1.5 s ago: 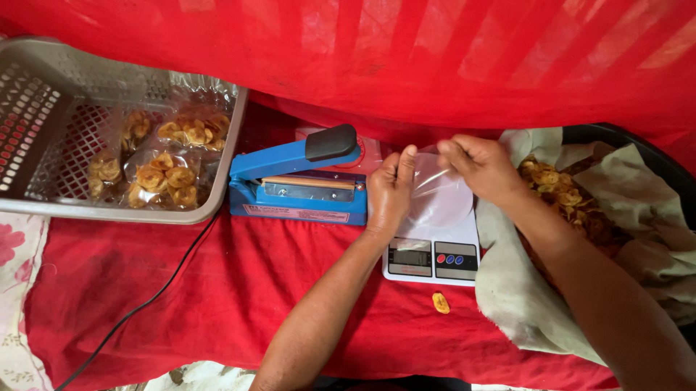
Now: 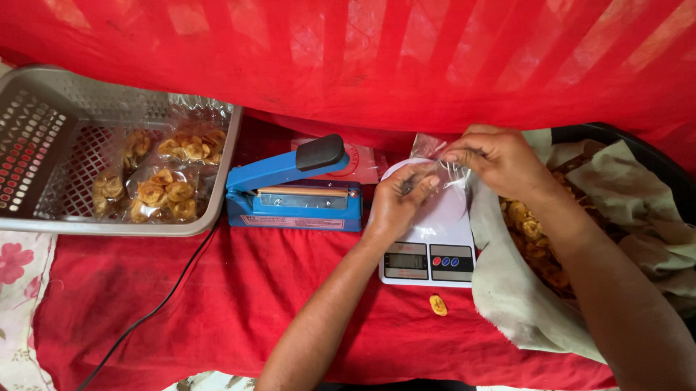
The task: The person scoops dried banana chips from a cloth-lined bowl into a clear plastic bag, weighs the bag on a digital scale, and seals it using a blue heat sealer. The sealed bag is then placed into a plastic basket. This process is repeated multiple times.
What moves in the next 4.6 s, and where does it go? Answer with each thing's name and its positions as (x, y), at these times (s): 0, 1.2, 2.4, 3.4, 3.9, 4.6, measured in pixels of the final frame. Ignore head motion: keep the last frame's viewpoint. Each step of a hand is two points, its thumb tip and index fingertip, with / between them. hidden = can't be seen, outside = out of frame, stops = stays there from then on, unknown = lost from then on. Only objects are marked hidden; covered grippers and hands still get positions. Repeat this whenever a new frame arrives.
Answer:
clear plastic bag: (438, 174) (452, 190) (462, 176) stops
left hand: (437, 182)/(436, 171) (442, 207)/(437, 199) (449, 206)/(446, 190) stops
right hand: (448, 157)/(444, 152) (476, 196)/(450, 169) (518, 177)/(520, 170) (529, 192)/(521, 187) (533, 178)/(529, 177) (524, 192)/(521, 186)

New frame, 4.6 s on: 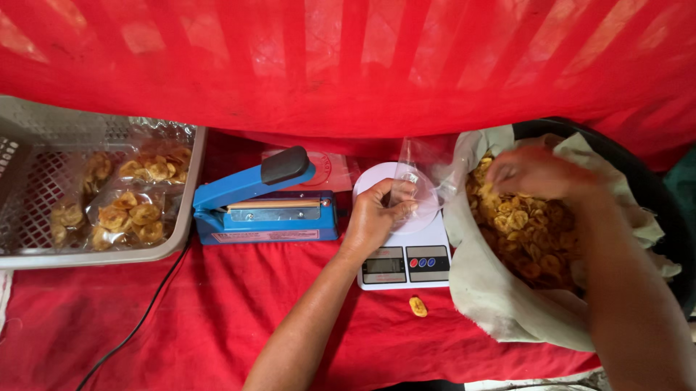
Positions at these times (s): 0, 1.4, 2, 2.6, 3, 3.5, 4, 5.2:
banana chip: hidden hidden hidden hidden (507, 179) (475, 141) (470, 142) hidden
left hand: (415, 206)/(413, 190) (422, 215)/(419, 191) (418, 210)/(419, 197) (415, 207)/(414, 198) (416, 207)/(417, 198) (419, 210)/(417, 196) (419, 213)/(419, 195) (428, 227)/(421, 176)
right hand: (490, 189)/(487, 183) (447, 173)/(454, 164) (496, 220)/(482, 200) (492, 207)/(510, 197) (511, 188)/(522, 179) (482, 150)/(468, 137) (476, 160)/(486, 142) (441, 182)/(443, 165)

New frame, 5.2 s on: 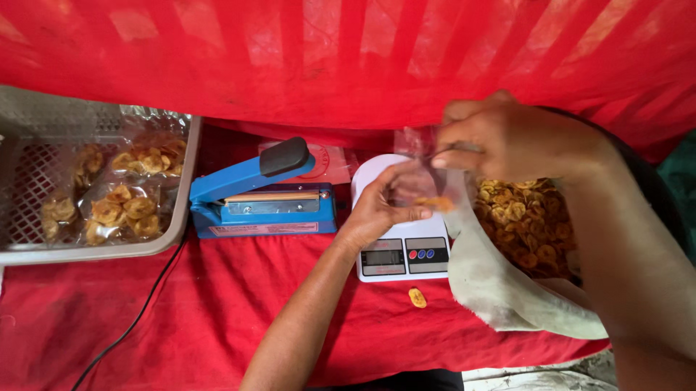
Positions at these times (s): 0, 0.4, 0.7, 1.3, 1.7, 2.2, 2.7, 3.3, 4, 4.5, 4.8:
clear plastic bag: (426, 174) (425, 177) (415, 164) (411, 158) (410, 157) (413, 161) (416, 161) (420, 166) (423, 165) stops
banana chip: hidden hidden hidden hidden hidden hidden hidden (453, 123) (423, 193) stops
left hand: (427, 216)/(420, 165) (428, 226)/(430, 188) (423, 208)/(424, 188) (418, 203)/(417, 185) (416, 200)/(415, 182) (418, 203)/(417, 183) (418, 205)/(416, 186) (420, 208)/(419, 190) (428, 207)/(430, 189) (422, 205)/(421, 187) (423, 206)/(422, 187)
right hand: (441, 170)/(443, 153) (438, 175)/(440, 166) (479, 146)/(473, 132) (505, 182)/(500, 165) (511, 203)/(523, 189) (495, 186)/(496, 175) (484, 188)/(490, 175) (459, 129)/(464, 111) (459, 152)/(451, 115) (502, 220)/(495, 210) (480, 196)/(472, 173)

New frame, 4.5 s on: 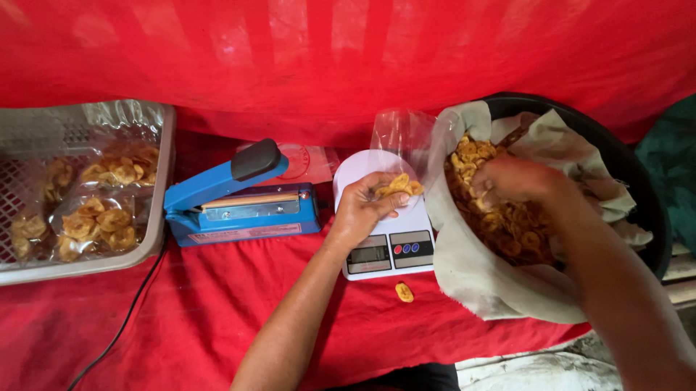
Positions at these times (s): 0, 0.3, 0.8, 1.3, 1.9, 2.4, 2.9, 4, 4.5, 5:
clear plastic bag: (405, 154) (405, 154) (405, 152) (409, 160) (415, 164) (402, 155) (407, 152) stops
banana chip: hidden hidden hidden (446, 112) (440, 146) (427, 191) hidden hidden hidden hidden
left hand: (404, 198)/(402, 180) (404, 199)/(402, 180) (402, 197)/(401, 179) (403, 197)/(406, 183) (403, 195)/(411, 183) (408, 204)/(411, 182) (403, 206)/(393, 154) (409, 200)/(408, 181) stops
right hand: (485, 208)/(477, 198) (461, 185)/(453, 162) (463, 186)/(468, 176) (465, 118)/(469, 106) (446, 155)/(459, 135) (425, 147)/(417, 136) (432, 153)/(429, 145) (489, 180)/(482, 139) (488, 160)/(486, 147) (468, 209)/(446, 182)

